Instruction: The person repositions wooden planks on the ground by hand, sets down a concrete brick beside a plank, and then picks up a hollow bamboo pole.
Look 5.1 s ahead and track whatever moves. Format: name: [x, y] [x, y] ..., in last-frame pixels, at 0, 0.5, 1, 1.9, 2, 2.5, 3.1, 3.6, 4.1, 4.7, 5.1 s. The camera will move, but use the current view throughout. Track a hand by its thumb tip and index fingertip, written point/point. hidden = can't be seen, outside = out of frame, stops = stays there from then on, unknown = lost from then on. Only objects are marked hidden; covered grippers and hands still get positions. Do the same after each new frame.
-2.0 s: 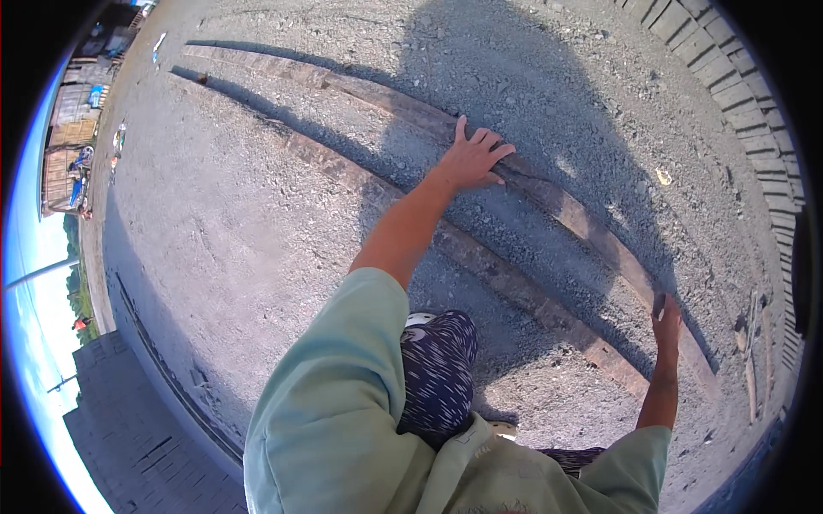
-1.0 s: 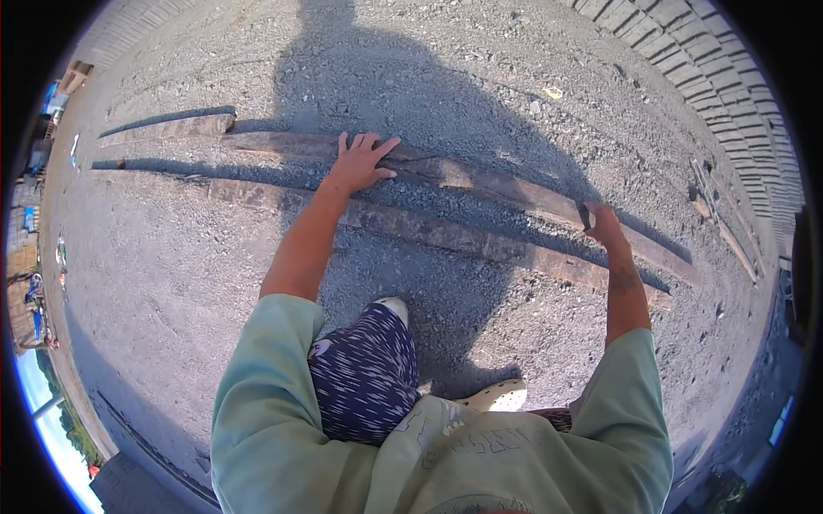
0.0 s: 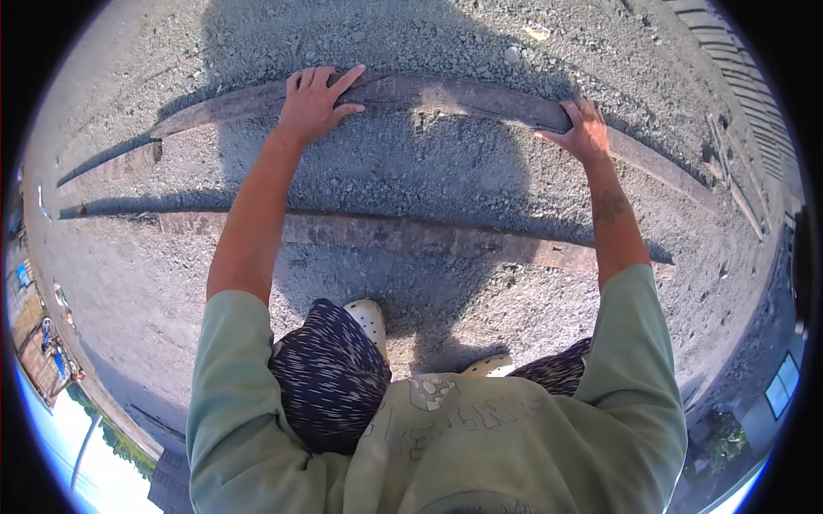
wide grey-brown wooden plank: [444, 94] [442, 160] [438, 154] [434, 110] [430, 104] [423, 120] [433, 114] [430, 127] [433, 121] [447, 96] [447, 96]
left hand: [357, 103]/[363, 67] [353, 172]/[357, 130] [353, 164]/[360, 123] [349, 125]/[359, 85] [356, 121]/[364, 81] [363, 138]/[365, 99] [272, 91]/[256, 74] [270, 101]/[262, 110] [266, 100]/[259, 95] [361, 412]/[355, 374] unknown
right hand: [538, 135]/[564, 102] [535, 190]/[557, 157] [529, 189]/[554, 156] [534, 155]/[556, 126] [536, 153]/[557, 123] [542, 159]/[562, 127] [554, 117]/[578, 107] [555, 125]/[562, 137] [553, 124]/[573, 116] [606, 377]/[599, 359] [622, 508]/[573, 446]

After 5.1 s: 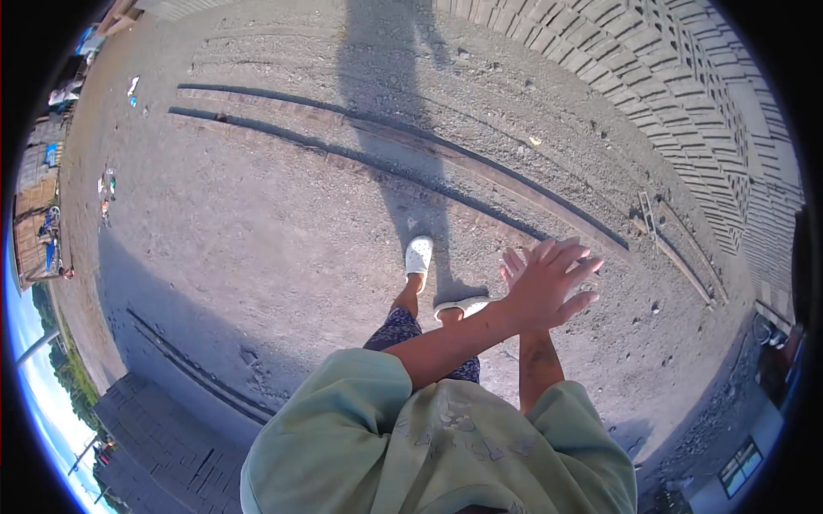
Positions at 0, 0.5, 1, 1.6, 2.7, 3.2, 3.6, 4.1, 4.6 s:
left hand: [586, 294]/[592, 257] [355, 236]/[351, 232] [519, 261]/[507, 246] [662, 294]/[658, 287] [662, 330]/[658, 324] [713, 334]/[712, 327] [695, 349]/[693, 344] [670, 388]/[667, 384] [701, 370]/[699, 365]
right hand: [535, 263]/[515, 253] [621, 372]/[615, 369] [587, 437]/[571, 429] [592, 443]/[586, 436] [662, 410]/[658, 408] [668, 434]/[662, 429] [651, 440]/[646, 438] [695, 419]/[691, 416] [688, 403]/[685, 401]

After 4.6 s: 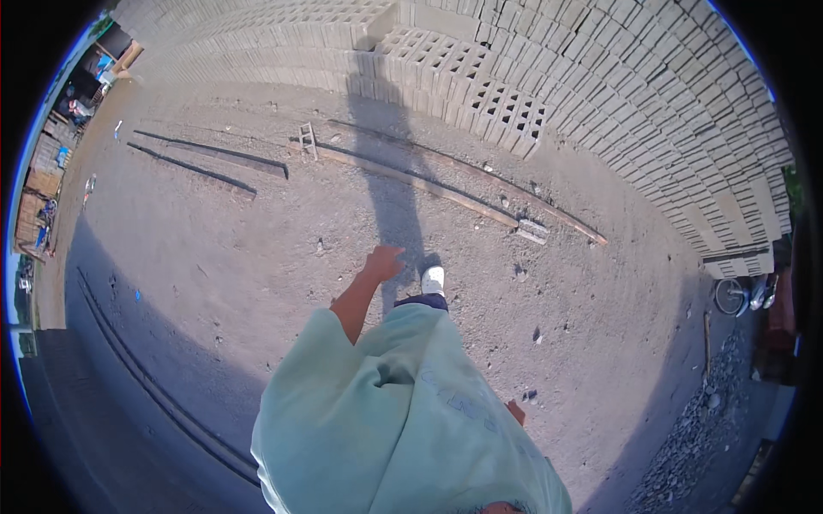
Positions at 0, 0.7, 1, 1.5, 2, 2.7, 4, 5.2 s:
narrow tan wooden plank: [418, 184] [418, 184] [418, 184] [418, 184] [418, 184] [423, 184] [408, 180] [348, 283]
left hand: [401, 261]/[399, 254] [521, 136]/[518, 129] [436, 181]/[422, 184] [472, 326]/[464, 333] [532, 314]/[527, 316] [476, 263]/[469, 253] [486, 213]/[484, 209] [512, 335]/[485, 350]
right hand: [514, 397]/[512, 397] [525, 140]/[499, 142] [512, 142]/[495, 154] [579, 229]/[578, 233] [580, 272]/[581, 272] [509, 226]/[510, 218] [508, 223]/[501, 236] [426, 274]/[391, 263]

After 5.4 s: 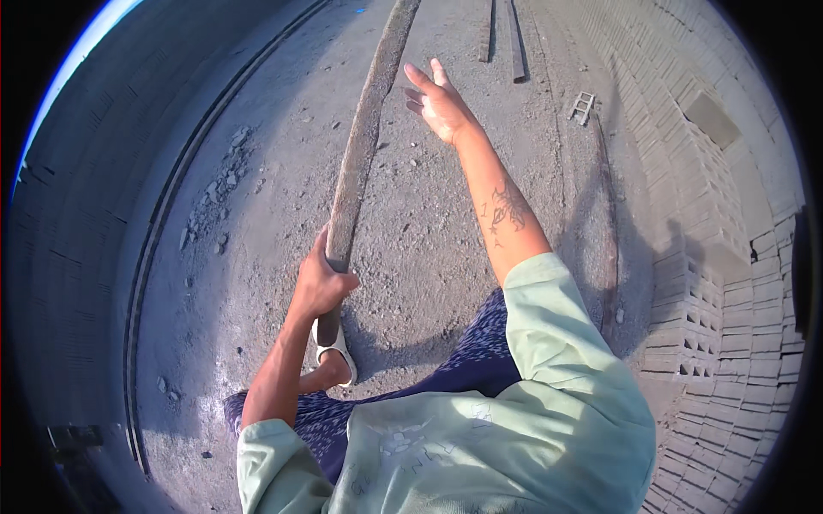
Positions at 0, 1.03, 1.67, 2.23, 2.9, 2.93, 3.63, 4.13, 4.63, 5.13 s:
narrow tan wooden plank: [368, 116] [406, 163] [432, 160] [471, 176] [461, 197] [462, 194] [467, 185] [463, 189] [467, 186] [468, 183]
left hand: [350, 279]/[329, 231] [401, 303]/[375, 263] [422, 338]/[401, 306] [455, 342]/[436, 315] [444, 347]/[424, 332] [445, 347]/[425, 332] [446, 357]/[428, 343] [446, 360]/[427, 354] [445, 354]/[427, 332] [445, 358]/[430, 332]
right hand: [413, 74]/[433, 67] [379, 228]/[383, 240] [407, 264]/[417, 265] [442, 279]/[463, 275] [430, 312]/[457, 295] [430, 312]/[457, 293] [433, 313]/[462, 285] [433, 317]/[462, 290] [444, 247]/[467, 224] [449, 248]/[465, 226]

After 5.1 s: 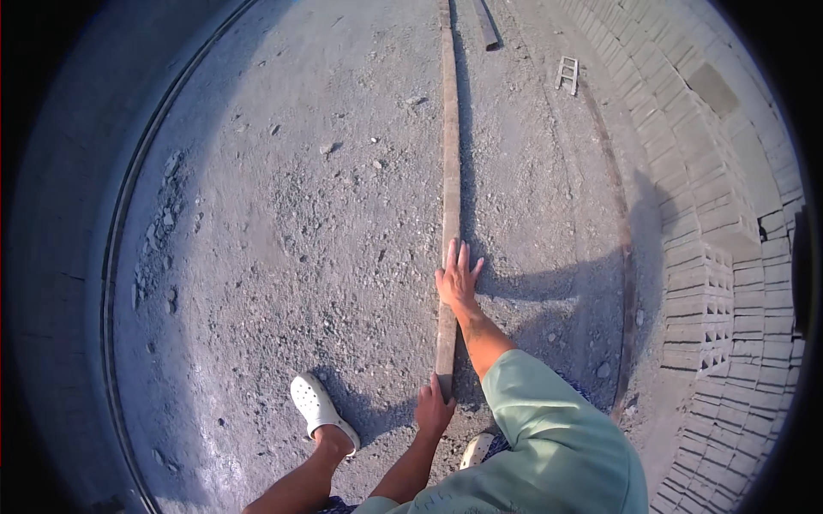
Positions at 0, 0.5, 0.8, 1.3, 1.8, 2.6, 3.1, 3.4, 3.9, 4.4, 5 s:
dark mottled reddish wooden plank: [628, 257] [628, 257] [628, 257] [628, 257] [617, 320] [617, 291] [639, 316] [621, 289] [624, 292] [546, 320] [539, 355]
left hand: [453, 403]/[431, 376] [453, 398]/[431, 372] [452, 399]/[430, 373] [431, 373]/[400, 351] [304, 313]/[289, 289] [281, 328]/[271, 303] [552, 299]/[545, 278] [618, 343]/[604, 341] [628, 419]/[619, 403] [565, 425]/[549, 409] [542, 426]/[530, 407]
right hand: [437, 272]/[454, 242] [437, 269]/[454, 238] [436, 271]/[453, 240] [509, 271]/[523, 247] [598, 399]/[620, 397] [597, 411]/[617, 402] [616, 447]/[630, 435] [574, 491]/[592, 481] outside outside outside

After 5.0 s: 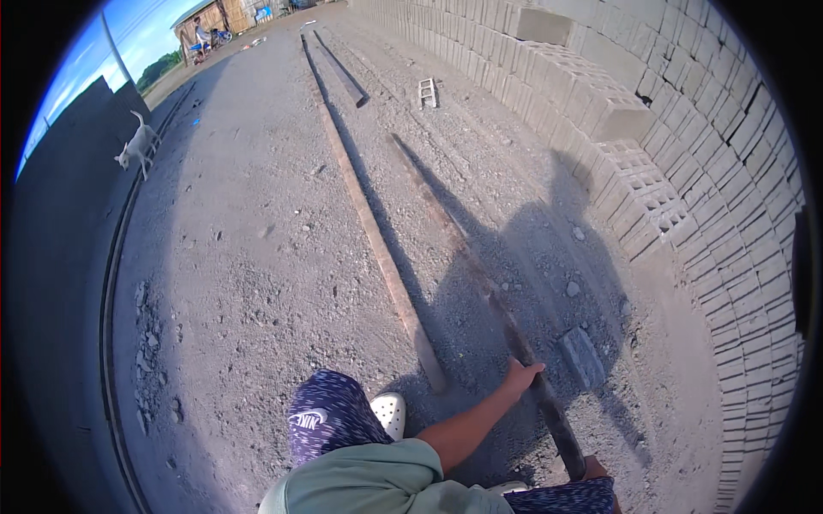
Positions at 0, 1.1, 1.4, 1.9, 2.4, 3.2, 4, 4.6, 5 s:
dark mottled reddish wooden plank: [498, 302] [438, 247] [441, 254] [474, 307] [468, 298] [462, 284] stops
left hand: [542, 358]/[523, 353] [464, 275]/[450, 270] [471, 287]/[460, 265] [472, 343]/[489, 339] [487, 340]/[502, 336] [490, 342]/[506, 332] [474, 326]/[493, 316] [477, 314]/[487, 312] [481, 318]/[490, 315]
right hand: [571, 481]/[587, 465] [498, 388]/[516, 368] [497, 386]/[522, 365] [542, 472]/[561, 453] [543, 475]/[556, 461] [549, 465]/[560, 453] [553, 473]/[571, 458] [545, 472]/[554, 461] [543, 475]/[559, 459]

